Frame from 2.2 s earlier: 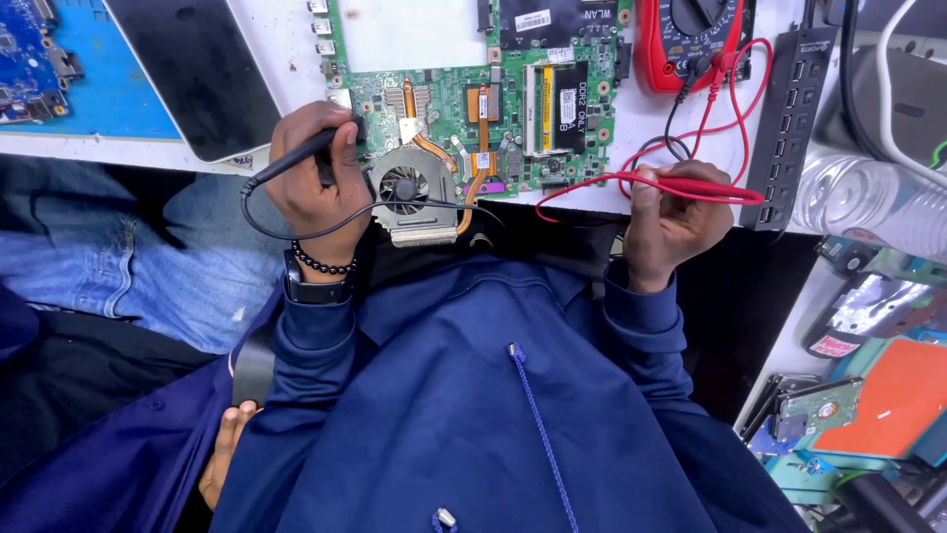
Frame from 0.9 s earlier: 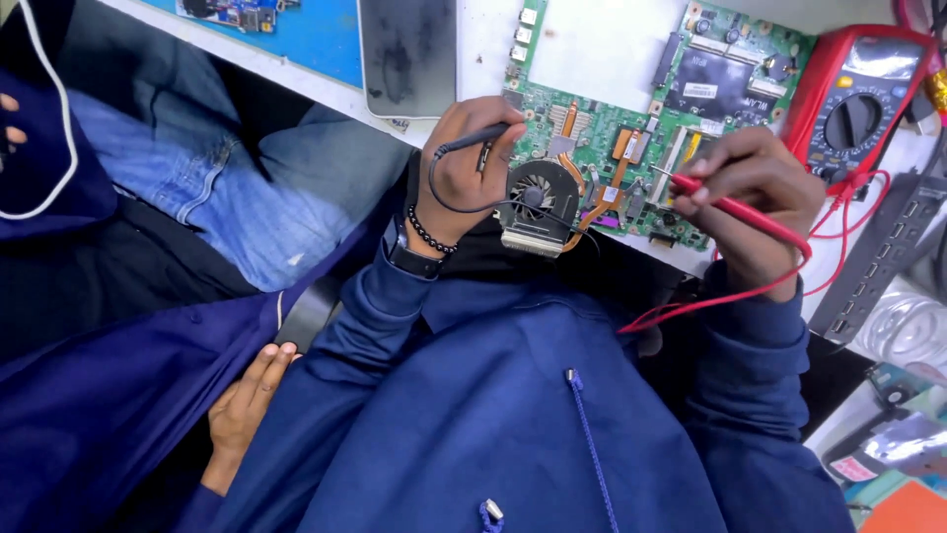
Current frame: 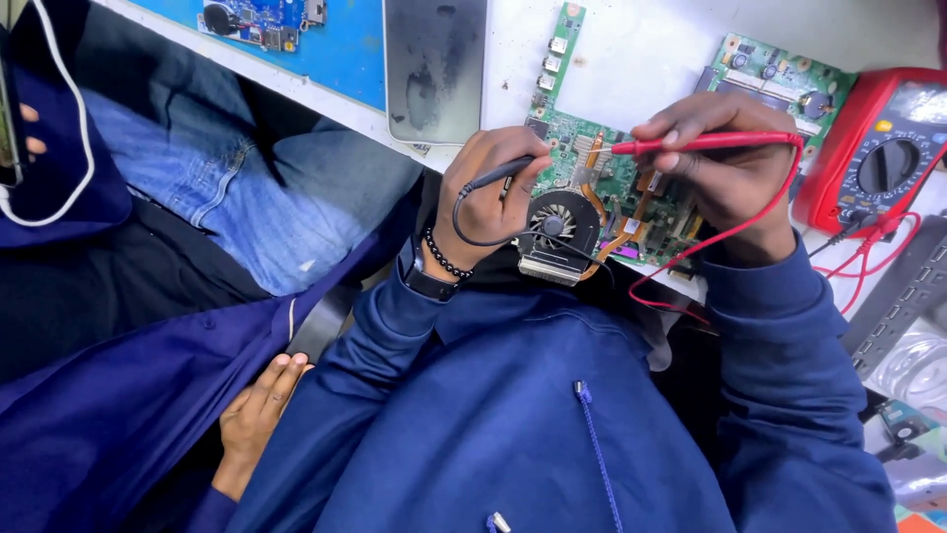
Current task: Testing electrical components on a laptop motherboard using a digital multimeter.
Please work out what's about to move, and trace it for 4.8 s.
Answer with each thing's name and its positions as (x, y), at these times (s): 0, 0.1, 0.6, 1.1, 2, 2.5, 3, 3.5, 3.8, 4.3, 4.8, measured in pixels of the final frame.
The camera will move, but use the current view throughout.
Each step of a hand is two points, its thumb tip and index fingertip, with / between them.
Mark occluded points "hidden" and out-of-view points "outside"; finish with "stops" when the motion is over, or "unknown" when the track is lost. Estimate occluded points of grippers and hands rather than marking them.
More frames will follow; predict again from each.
red multimeter probe: (703, 142) (716, 132) (724, 103) (669, 86) (666, 88) (668, 90) (663, 94) (668, 93) (645, 103) (648, 111) (657, 114)
right hand: (654, 157)/(669, 144) (667, 150)/(685, 134) (673, 110)/(699, 99) (625, 93)/(638, 90) (622, 94)/(635, 91) (619, 97)/(633, 91) (625, 101)/(633, 101) (619, 100)/(633, 94) (599, 112)/(612, 100) (601, 115)/(611, 108) (612, 116)/(616, 110)

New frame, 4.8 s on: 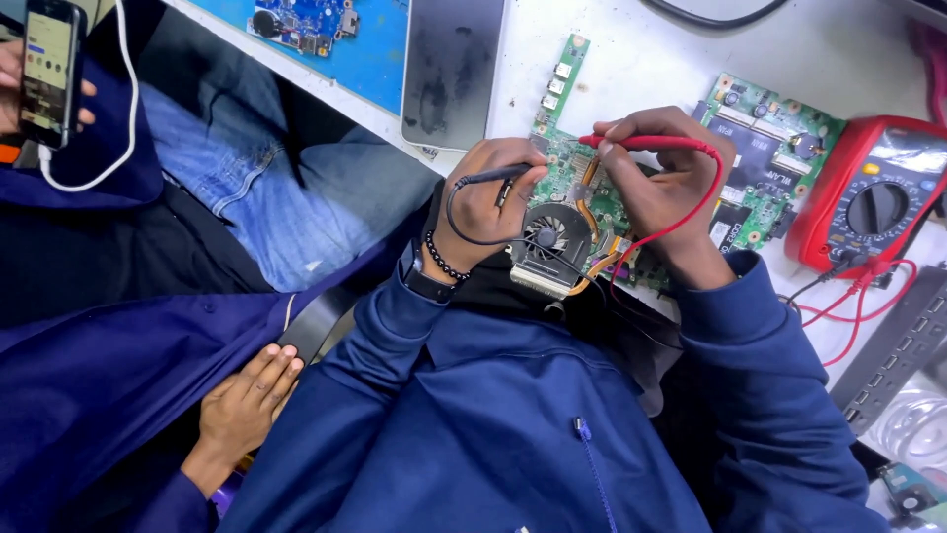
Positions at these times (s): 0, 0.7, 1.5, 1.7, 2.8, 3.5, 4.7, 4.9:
red multimeter probe: (645, 142) (633, 150) (633, 149) (632, 149) (630, 153) (632, 152) (758, 164) (748, 152)
right hand: (605, 141)/(608, 136) (592, 146)/(602, 143) (590, 145)/(600, 143) (594, 147)/(600, 143) (592, 150)/(597, 145) (594, 149)/(598, 147) (700, 174)/(723, 166) (691, 159)/(718, 145)

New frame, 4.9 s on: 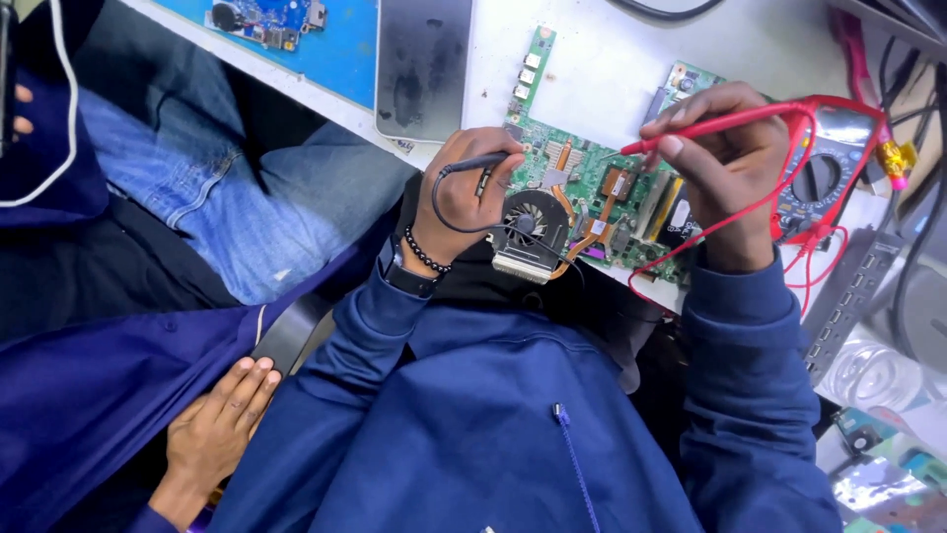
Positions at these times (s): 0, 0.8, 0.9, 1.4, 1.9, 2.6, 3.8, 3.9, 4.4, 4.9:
red multimeter probe: (707, 126) (705, 125) (720, 122) (724, 140) (705, 134) stops
right hand: (656, 136)/(680, 121) (669, 132)/(690, 118) (696, 128)/(708, 110) (684, 147)/(703, 134) (664, 141)/(676, 128) stops

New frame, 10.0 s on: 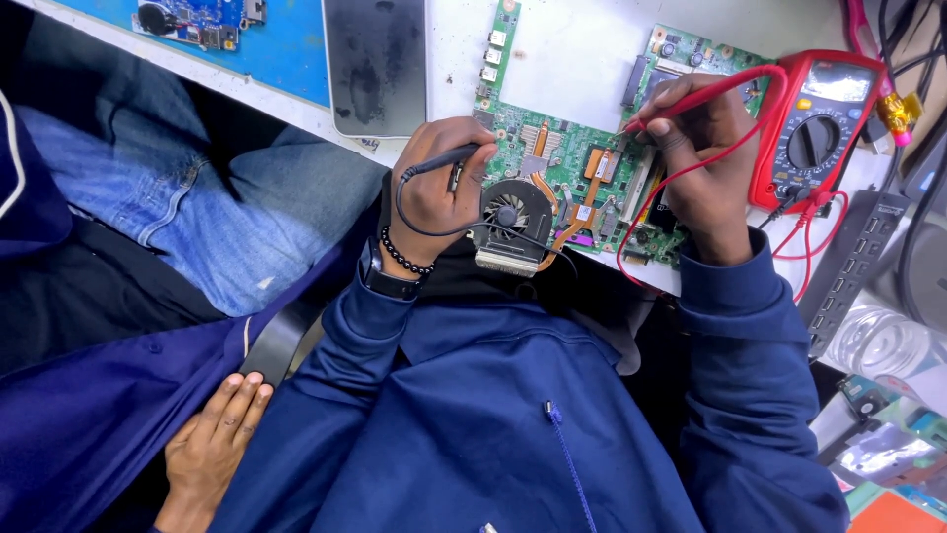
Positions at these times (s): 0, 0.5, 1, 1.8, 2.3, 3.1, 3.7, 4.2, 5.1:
red multimeter probe: (694, 99) (693, 99) (693, 98) (693, 99) (693, 99) (693, 98) (744, 110) (891, 216) (823, 237)
right hand: (651, 114)/(664, 102) (651, 114)/(666, 103) (651, 115)/(664, 103) (649, 115)/(663, 104) (650, 114)/(664, 103) (649, 113)/(663, 102) (695, 124)/(719, 106) (913, 235)/(889, 209) (782, 231)/(811, 227)

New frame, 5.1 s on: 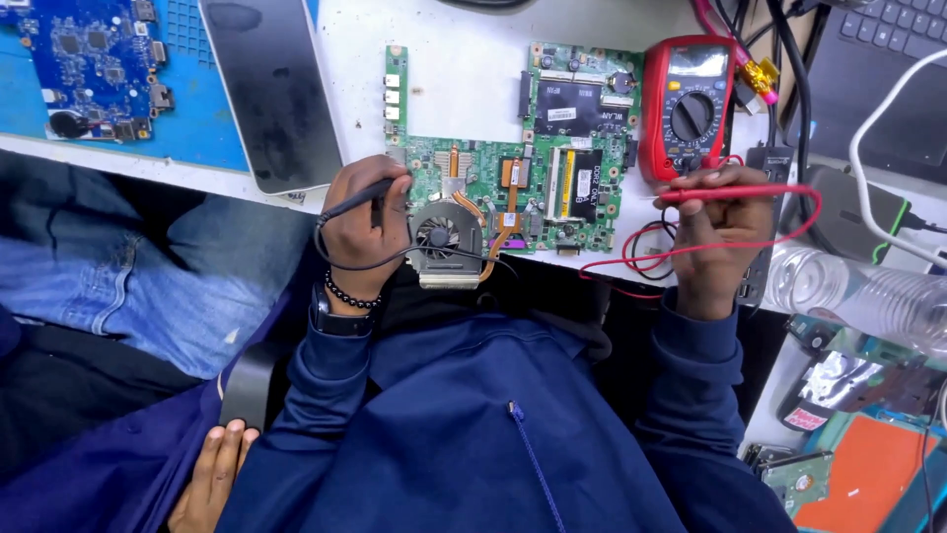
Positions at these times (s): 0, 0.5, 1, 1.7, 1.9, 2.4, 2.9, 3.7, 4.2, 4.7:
red multimeter probe: (725, 192) (695, 217) (679, 228) (660, 210) (654, 207) (687, 222) (700, 177) (662, 16) (655, 14) (644, 22)
right hand: (689, 194)/(714, 186) (657, 201)/(676, 204) (650, 202)/(662, 207) (636, 194)/(651, 201) (634, 201)/(644, 197) (675, 228)/(689, 233) (659, 176)/(694, 169) (627, 29)/(641, 6) (620, 20)/(648, 6) (610, 29)/(636, 15)

